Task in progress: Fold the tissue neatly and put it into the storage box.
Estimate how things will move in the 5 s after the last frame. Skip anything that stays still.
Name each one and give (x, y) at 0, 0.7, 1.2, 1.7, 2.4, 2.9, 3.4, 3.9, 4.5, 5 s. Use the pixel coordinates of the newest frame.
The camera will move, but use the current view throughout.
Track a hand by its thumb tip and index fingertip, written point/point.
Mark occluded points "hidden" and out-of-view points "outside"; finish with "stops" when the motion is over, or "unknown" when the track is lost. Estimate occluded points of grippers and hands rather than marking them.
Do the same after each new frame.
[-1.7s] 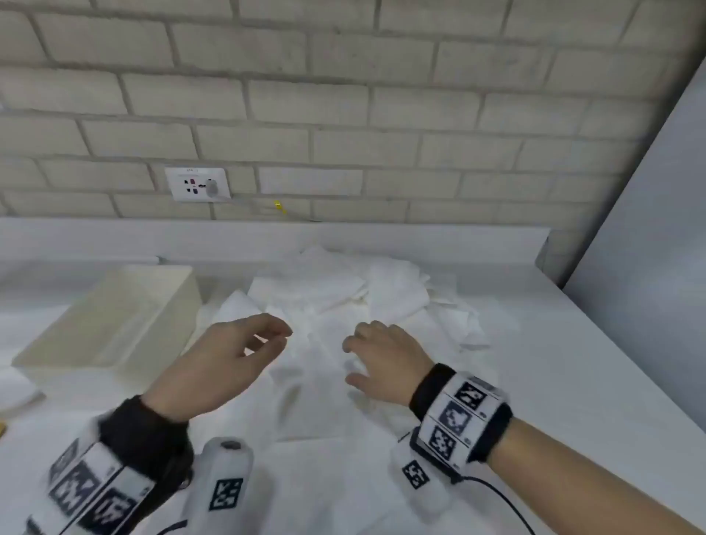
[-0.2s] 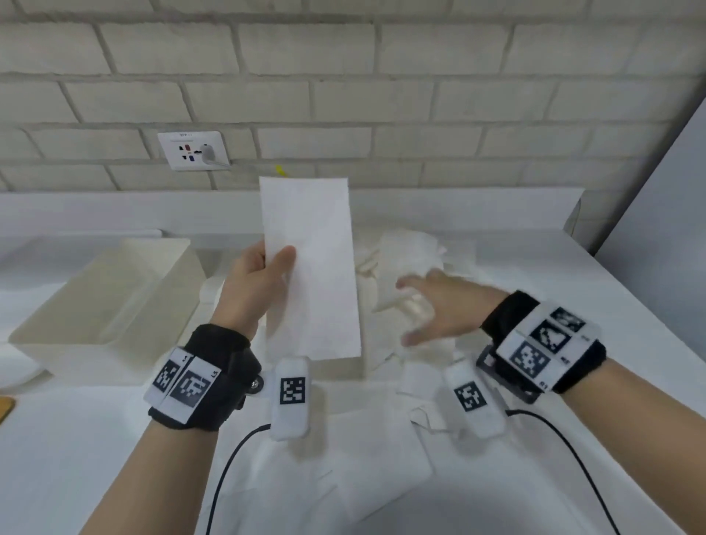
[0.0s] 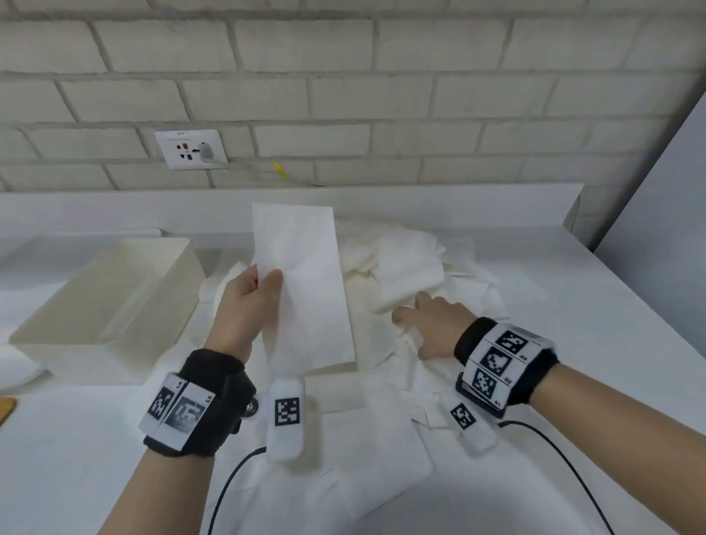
white tissue stack: (302, 287) (307, 304) (326, 286) (314, 323) (310, 328) (306, 336) (344, 311) (365, 322) (312, 322) (304, 322)
white tissue: hidden (403, 344) (356, 295) (340, 302) (350, 295) (339, 307) (356, 294) (367, 319) hidden hidden
left hand: (276, 271)/(292, 273) (284, 293)/(264, 238) (322, 255)/(332, 293) (327, 277)/(329, 289) (310, 292)/(308, 295) (304, 302)/(301, 293) (354, 304)/(347, 311) (361, 287)/(348, 261) (287, 312)/(297, 306) (273, 302)/(235, 240)
right hand: (420, 348)/(395, 320) (382, 297)/(391, 291) (368, 236)/(375, 230) (337, 289)/(355, 283) (388, 219)/(382, 208) (368, 283)/(364, 271) (347, 268)/(344, 266) (345, 252)/(353, 238) (420, 346)/(393, 321) (418, 305)/(416, 307)

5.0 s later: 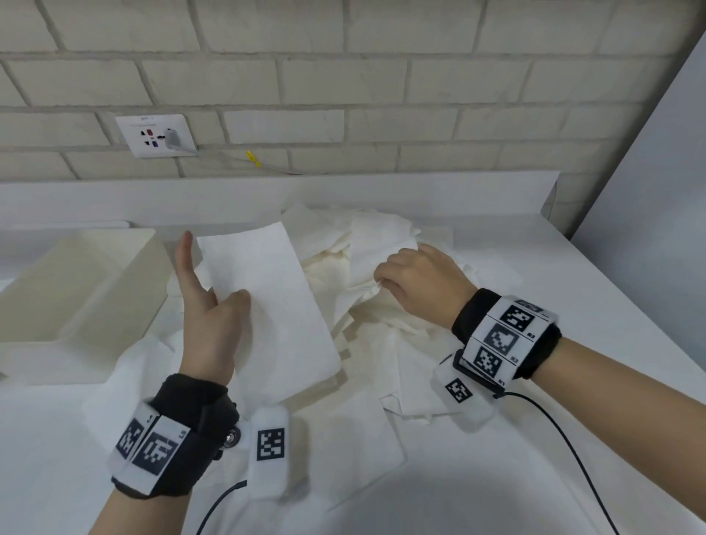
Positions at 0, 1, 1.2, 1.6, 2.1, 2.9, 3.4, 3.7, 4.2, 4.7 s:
white tissue stack: (270, 312) (271, 285) (297, 294) (272, 293) (317, 289) (310, 305) (297, 306) (282, 308) (310, 324) (309, 328)
white tissue: (370, 303) (331, 272) (330, 283) (354, 264) (321, 289) hidden hidden hidden hidden hidden
white tissue: hidden hidden hidden hidden hidden hidden (407, 376) (372, 293) (341, 262) (333, 255)
left hand: (239, 292)/(193, 227) (301, 268)/(295, 269) (323, 285)/(325, 283) (265, 255)/(290, 240) (314, 268)/(312, 237) (283, 292)/(295, 279) (267, 286)/(244, 235) (250, 296)/(270, 254) (306, 254)/(318, 261) (304, 271)/(308, 294)
right hand: (391, 293)/(388, 295) (331, 222)/(345, 225) (345, 197)/(342, 200) (351, 219)/(341, 216) (316, 214)/(325, 217) (420, 413)/(401, 384) (376, 355)/(374, 347) (375, 250)/(381, 250) (345, 237)/(352, 231) (372, 208)/(367, 201)

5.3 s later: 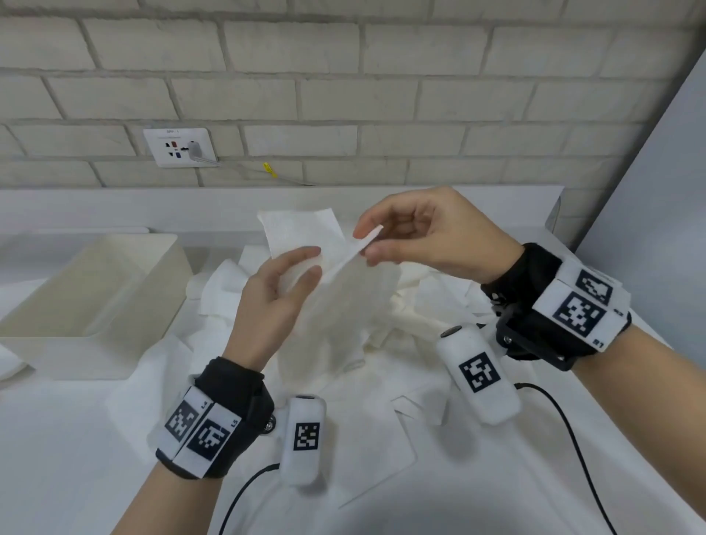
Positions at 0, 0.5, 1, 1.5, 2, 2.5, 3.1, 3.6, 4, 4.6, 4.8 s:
white tissue stack: (314, 289) (340, 283) (314, 266) (315, 260) (308, 260) (312, 249) (399, 280) (510, 313) (607, 285) (594, 302) (608, 296)
left hand: (319, 267)/(324, 250) (321, 242)/(338, 253) (267, 219)/(294, 225) (257, 219)/(274, 212) (251, 215)/(274, 215) (252, 208)/(272, 199) (387, 239)/(362, 208) (498, 331)/(501, 285) (557, 307)/(564, 274) (569, 314)/(566, 294) (574, 309)/(575, 292)
right hand: (369, 252)/(356, 238) (366, 191)/(371, 201) (342, 296)/(335, 279) (389, 257)/(375, 240) (356, 279)/(349, 272) (382, 277)/(396, 287) (416, 275)/(423, 258) (529, 332)/(522, 288) (607, 327)/(674, 272) (605, 329)/(599, 314) (611, 327)/(613, 311)

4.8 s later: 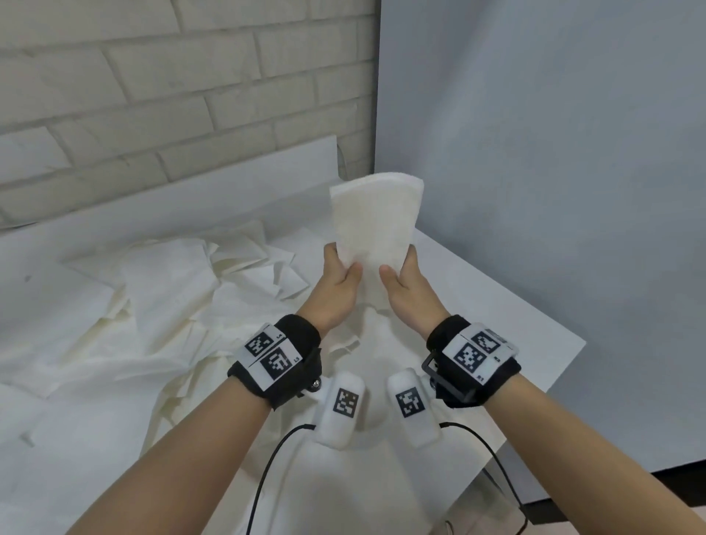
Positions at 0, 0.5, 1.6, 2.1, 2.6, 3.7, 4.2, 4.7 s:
white tissue stack: (375, 237) (375, 265) (389, 222) (128, 270) outside outside outside outside
left hand: (356, 260)/(352, 243) (355, 242)/(328, 217) (354, 232)/(335, 231) (152, 324)/(139, 295) outside unknown
right hand: (385, 264)/(385, 247) (393, 260)/(395, 243) (400, 212)/(396, 192) (163, 350)/(157, 299) outside outside outside outside

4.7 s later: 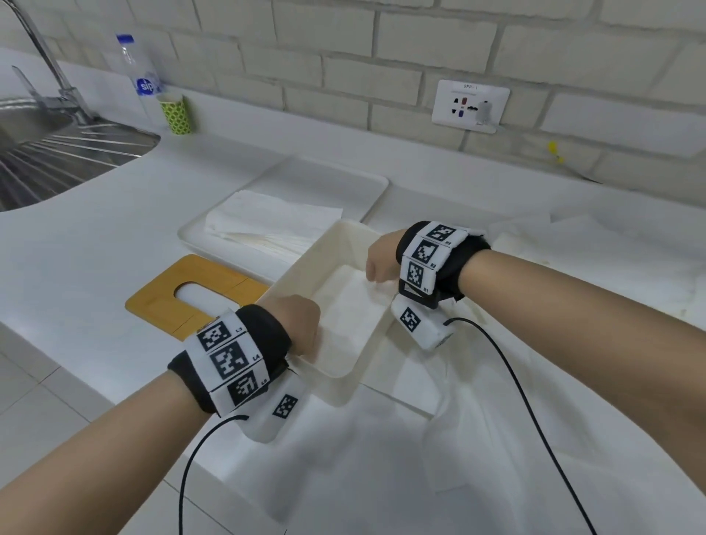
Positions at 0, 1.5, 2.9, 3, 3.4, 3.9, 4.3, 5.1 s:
white tissue stack: hidden (473, 361) (622, 331) (630, 330) (636, 330) (512, 290) (561, 271) outside
left hand: (296, 335)/(305, 334) (463, 343)/(455, 366) (598, 247)/(596, 241) (612, 275)/(600, 235) (621, 329)/(564, 244) (495, 282)/(524, 236) (573, 252)/(605, 213) outside
right hand: (378, 277)/(375, 274) (484, 377)/(486, 361) (641, 298)/(677, 278) (658, 292)/(667, 270) outside outside outside outside

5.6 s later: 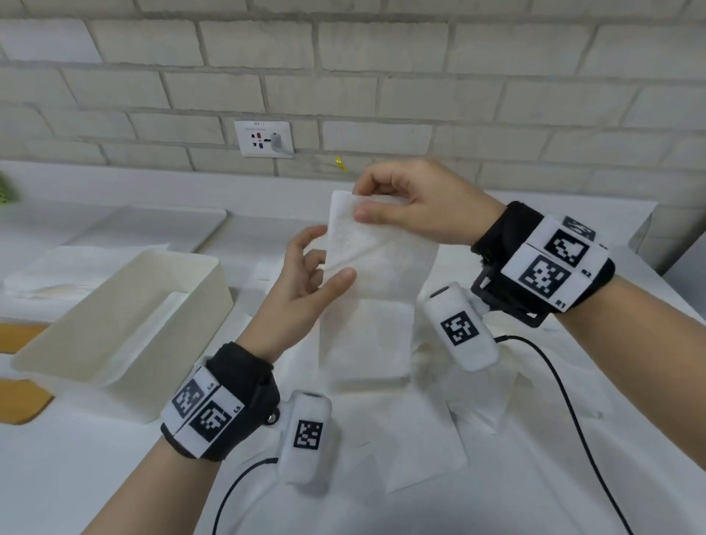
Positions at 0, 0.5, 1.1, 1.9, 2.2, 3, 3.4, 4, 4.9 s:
white tissue stack: (371, 292) (309, 291) (310, 308) (327, 317) (330, 321) (331, 345) (371, 288) (346, 265) (274, 302)
white tissue: (419, 439) (419, 439) (430, 461) (360, 262) (374, 272) (396, 226) (365, 259) hidden hidden
left hand: (362, 267)/(336, 232) (283, 266)/(299, 264) (280, 277)/(265, 240) (327, 248)/(342, 275) (342, 252)/(352, 281) (340, 288)/(353, 289) (343, 223)/(361, 252) (316, 234)/(318, 217) (252, 305)/(262, 259)
right hand: (351, 211)/(353, 205) (400, 430)/(369, 407) (408, 433)/(394, 441) (386, 230)/(388, 239) (375, 233)/(360, 200) (441, 161)/(445, 164) (417, 188)/(419, 192) (357, 248)/(375, 208) (356, 367)/(348, 339)

